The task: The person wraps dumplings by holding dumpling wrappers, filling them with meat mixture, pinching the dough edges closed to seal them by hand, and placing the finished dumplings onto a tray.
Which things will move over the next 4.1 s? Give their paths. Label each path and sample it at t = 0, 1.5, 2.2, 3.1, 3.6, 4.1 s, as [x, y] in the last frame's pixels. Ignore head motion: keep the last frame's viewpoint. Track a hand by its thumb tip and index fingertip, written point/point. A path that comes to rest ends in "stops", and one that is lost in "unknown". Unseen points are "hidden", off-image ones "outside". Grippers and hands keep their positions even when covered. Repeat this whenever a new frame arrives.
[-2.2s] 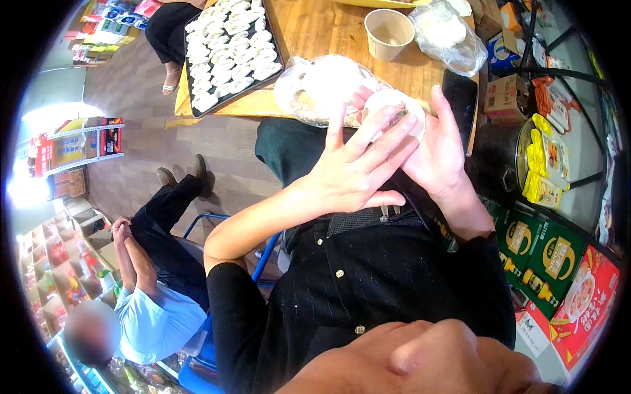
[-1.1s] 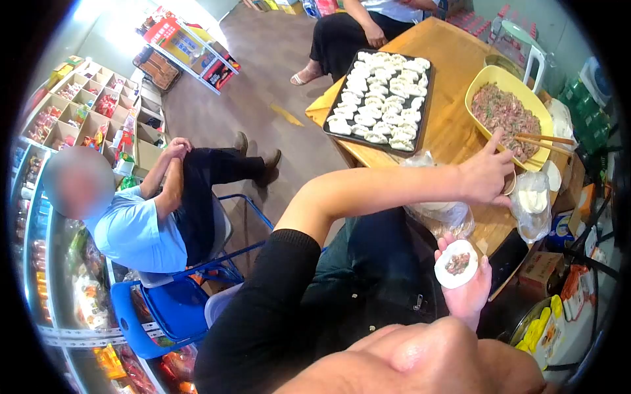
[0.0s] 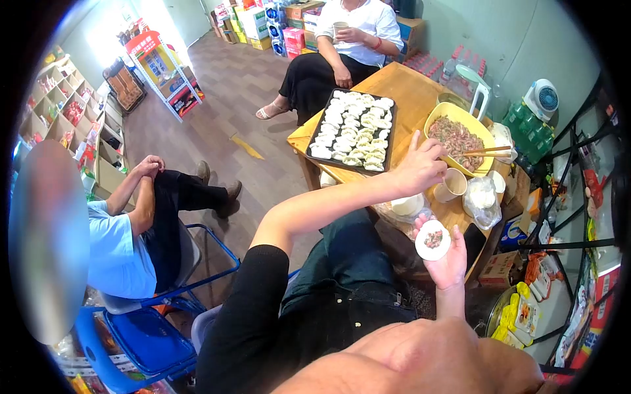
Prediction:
meat-filled dumpling wrapper: [433, 240] [415, 232] [419, 223] [417, 232] [421, 233] hidden
left hand: [440, 182]/[442, 173] [396, 253]/[414, 262] [395, 217]/[390, 187] [411, 221]/[419, 186] [415, 234]/[432, 207] [414, 245]/[434, 227]
right hand: [456, 224]/[429, 214] [441, 215]/[414, 204] [456, 220]/[427, 196] [450, 224]/[425, 206] [444, 222]/[423, 208] [445, 221]/[420, 207]

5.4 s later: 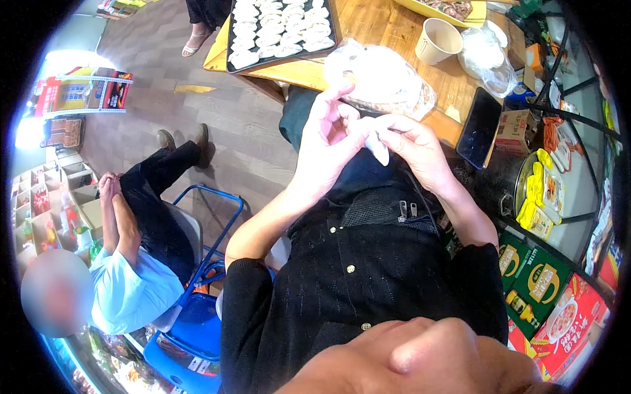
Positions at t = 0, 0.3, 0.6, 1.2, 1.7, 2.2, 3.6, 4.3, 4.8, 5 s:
meat-filled dumpling wrapper: [375, 138] [367, 147] [356, 143] [337, 139] [315, 149] [316, 114] [324, 129] [316, 135] stops
left hand: [369, 133]/[352, 87] [354, 139]/[340, 101] [346, 141]/[325, 100] [335, 144]/[293, 96] [335, 150]/[340, 135] [308, 123]/[316, 103] [328, 129]/[318, 94] [326, 134]/[316, 91] [322, 136]/[301, 90] [323, 133]/[308, 92]
right hand: [382, 133]/[369, 127] [371, 139]/[361, 137] [366, 136]/[363, 129] [348, 132]/[342, 123] [329, 149]/[315, 137] [350, 125]/[360, 67] [344, 133]/[344, 94] [335, 142]/[335, 102] [339, 138]/[343, 97] [333, 148]/[335, 106]

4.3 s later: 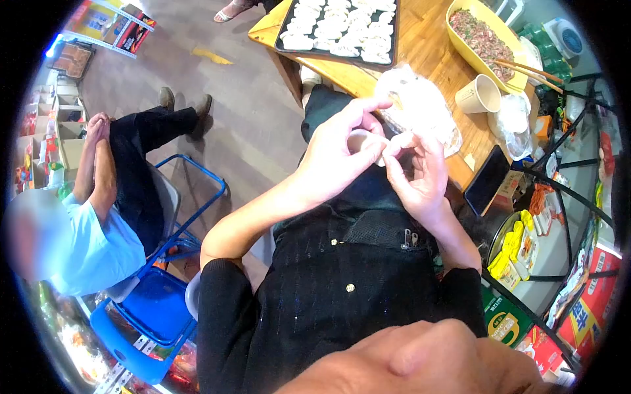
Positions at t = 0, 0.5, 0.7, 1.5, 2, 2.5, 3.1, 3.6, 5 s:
meat-filled dumpling wrapper: [373, 145] [374, 151] [369, 148] [371, 152] [368, 140] [366, 142] [366, 149] hidden [373, 132]
left hand: [382, 147]/[386, 104] [377, 148]/[372, 97] [375, 145]/[377, 101] [374, 145]/[366, 96] [368, 141]/[361, 93] [368, 143]/[360, 93] [363, 146]/[340, 89] [365, 143]/[354, 94] [372, 133]/[361, 85]
right hand: [384, 158]/[407, 123] [387, 155]/[412, 120] [379, 162]/[403, 125] [376, 159]/[400, 120] [376, 142]/[402, 105] [376, 147]/[400, 106] [372, 148]/[383, 129] [371, 156]/[359, 137] [392, 125]/[391, 109]

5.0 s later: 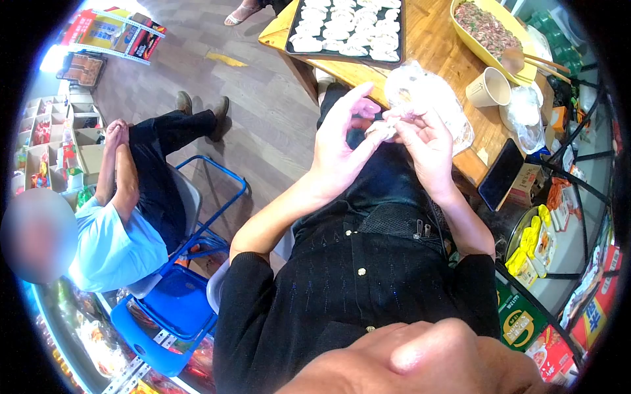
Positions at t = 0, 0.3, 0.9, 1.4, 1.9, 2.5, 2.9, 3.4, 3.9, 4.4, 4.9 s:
meat-filled dumpling wrapper: [382, 130] [379, 129] [377, 132] [374, 130] [386, 128] [392, 134] [390, 134] [387, 132] [386, 125] [362, 118] [340, 110]
left hand: [381, 132]/[367, 85] [375, 132]/[363, 99] [375, 130]/[372, 105] [374, 127]/[368, 98] [383, 130]/[380, 98] [391, 145]/[423, 102] [399, 139]/[421, 90] [395, 149]/[408, 87] [373, 125]/[388, 73] [350, 115]/[356, 70] [346, 120]/[330, 59]
right hand: [400, 123]/[398, 107] [396, 126]/[392, 118] [386, 127]/[391, 114] [380, 124]/[391, 99] [405, 108]/[375, 107] [418, 105]/[388, 100] [417, 104]/[376, 110] [416, 103]/[380, 109] [408, 97]/[368, 110] [388, 89]/[342, 107] [372, 86]/[326, 102]

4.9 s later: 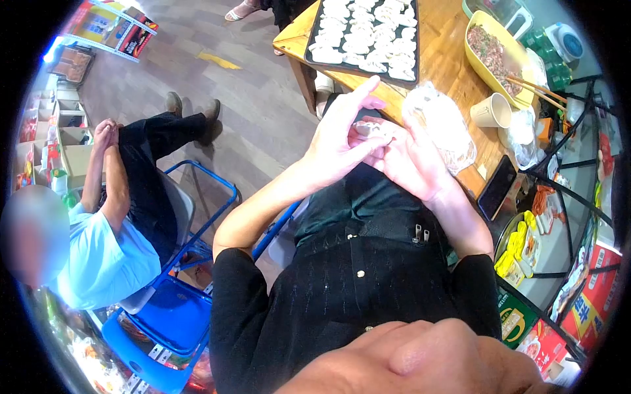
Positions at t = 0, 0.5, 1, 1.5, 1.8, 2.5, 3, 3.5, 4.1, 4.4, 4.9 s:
meat-filled dumpling wrapper: [375, 130] [380, 126] [381, 146] [404, 156] [423, 155] [427, 152] [408, 151] [370, 126] [361, 88] [337, 104] [337, 128]
left hand: [380, 141]/[372, 80] [379, 146]/[375, 89] [377, 157]/[403, 120] [406, 166]/[431, 132] [421, 167]/[445, 114] [417, 160]/[448, 119] [403, 163]/[424, 128] [366, 140]/[376, 110] [279, 100]/[265, 53] [298, 94]/[331, 80] [298, 111]/[334, 100]
right hand: [404, 109]/[359, 120] [410, 105]/[366, 110] [407, 119]/[361, 132] [414, 113]/[376, 120] [433, 111]/[397, 110] [437, 112]/[402, 109] [419, 106]/[381, 109] [390, 87]/[350, 95] [390, 49]/[337, 47] [327, 107]/[325, 72] [327, 131]/[321, 107]

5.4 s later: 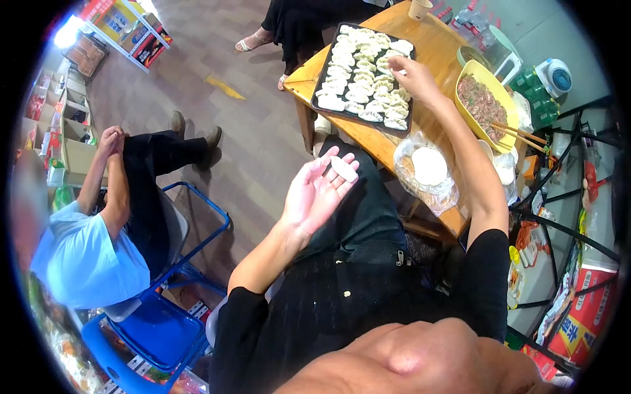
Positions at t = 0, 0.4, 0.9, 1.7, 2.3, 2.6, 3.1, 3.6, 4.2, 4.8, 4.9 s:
meat-filled dumpling wrapper: [344, 168] [343, 167] [338, 166] [340, 168] [346, 141] [362, 120] [385, 102] [386, 65] [384, 64] hidden hidden
left hand: [319, 161]/[338, 150] [324, 159]/[341, 149] [322, 156]/[339, 147] [326, 158]/[342, 148] [324, 128]/[344, 122] [337, 105]/[353, 98] [357, 99]/[357, 88] [368, 147]/[379, 140] [359, 148]/[374, 146] [404, 186]/[418, 192] [403, 185]/[418, 191]
right hand: [394, 71]/[389, 61] [386, 76]/[377, 66] [386, 76]/[377, 66] [388, 43]/[383, 36] [370, 62]/[366, 54] [361, 113]/[359, 101] [380, 96]/[377, 94] [386, 73]/[380, 61] [387, 69]/[381, 59] [388, 80]/[383, 71] [383, 82]/[376, 74]

